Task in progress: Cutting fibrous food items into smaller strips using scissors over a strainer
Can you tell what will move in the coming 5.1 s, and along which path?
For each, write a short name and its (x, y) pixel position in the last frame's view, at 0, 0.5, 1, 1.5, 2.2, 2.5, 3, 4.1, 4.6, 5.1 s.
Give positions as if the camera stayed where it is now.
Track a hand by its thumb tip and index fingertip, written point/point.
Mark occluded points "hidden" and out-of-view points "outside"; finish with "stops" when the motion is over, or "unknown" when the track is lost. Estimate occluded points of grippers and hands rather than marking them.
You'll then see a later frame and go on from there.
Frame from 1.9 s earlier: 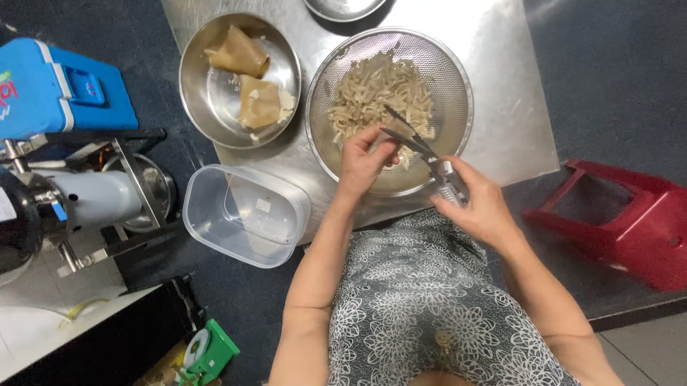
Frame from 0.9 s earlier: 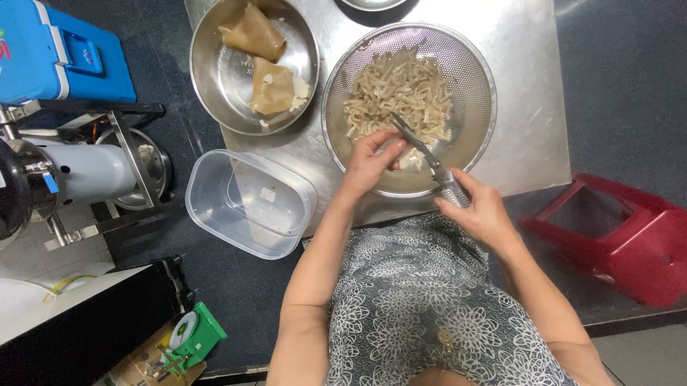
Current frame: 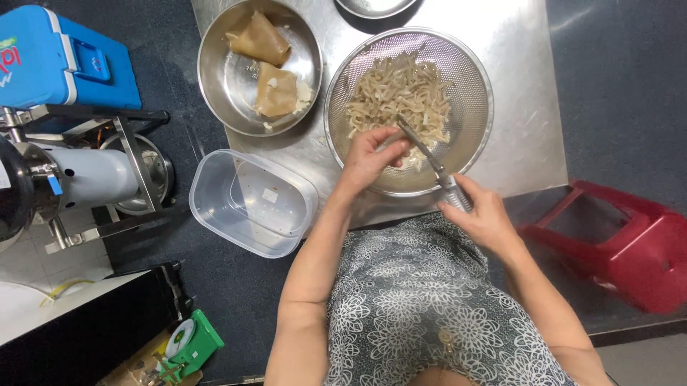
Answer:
left hand: (409, 145)/(409, 135) (405, 138)/(408, 126) (408, 142)/(410, 129) (404, 140)/(403, 123) (404, 141)/(407, 129) (404, 140)/(406, 127) (406, 141)/(402, 125) (401, 136)/(400, 124) (403, 142)/(403, 129) (394, 137)/(395, 120)

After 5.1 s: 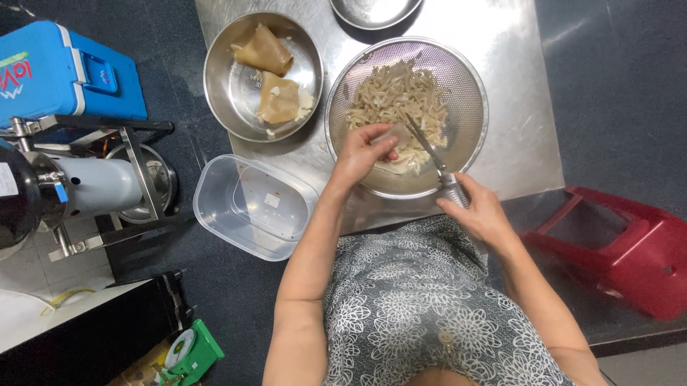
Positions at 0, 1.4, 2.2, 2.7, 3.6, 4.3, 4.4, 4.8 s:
left hand: (394, 142)/(394, 126) (403, 143)/(405, 128) (399, 138)/(397, 124) (404, 142)/(403, 126) (408, 142)/(405, 128) (408, 143)/(406, 130) (407, 139)/(404, 124) (399, 142)/(396, 123)

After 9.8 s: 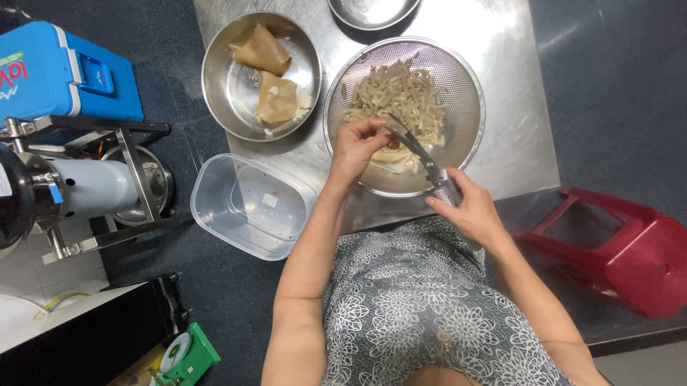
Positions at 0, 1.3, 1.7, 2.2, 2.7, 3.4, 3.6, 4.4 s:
left hand: (401, 135)/(395, 118) (395, 136)/(399, 123) (394, 136)/(397, 124) (398, 141)/(399, 136) (393, 137)/(397, 125) (392, 141)/(395, 137) (395, 145)/(397, 140) (389, 133)/(393, 125)

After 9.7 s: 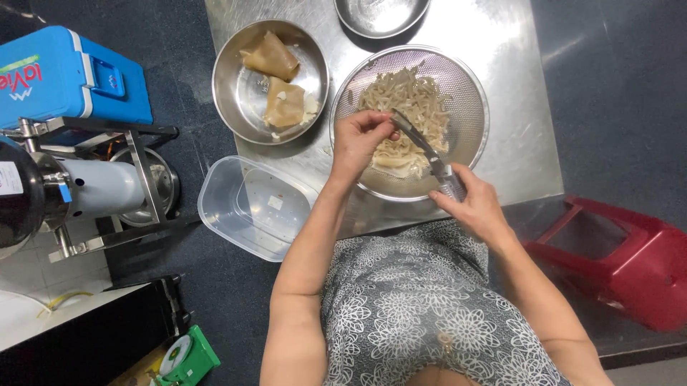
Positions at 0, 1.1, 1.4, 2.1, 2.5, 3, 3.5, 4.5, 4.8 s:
metal kitchen scissors: (437, 165) (464, 168) (472, 174) (481, 181) (477, 175) (454, 162) (467, 158) (465, 166) (441, 163)
translucent pork skin sheet: hidden hidden hidden hidden (390, 131) (378, 107) (390, 122) (376, 104) (391, 118)
left hand: (399, 124)/(395, 114) (372, 140)/(382, 104) (403, 158)/(408, 125) (385, 162)/(390, 149) (395, 141)/(390, 125) (387, 120)/(381, 105) (394, 139)/(396, 113) (382, 118)/(373, 98) (409, 130)/(400, 117)
right hand: (428, 200)/(440, 172) (446, 196)/(449, 170) (463, 202)/(454, 181) (471, 205)/(463, 184) (463, 204)/(465, 179) (439, 197)/(460, 163) (468, 189)/(476, 154) (442, 198)/(460, 166) (425, 199)/(442, 165)

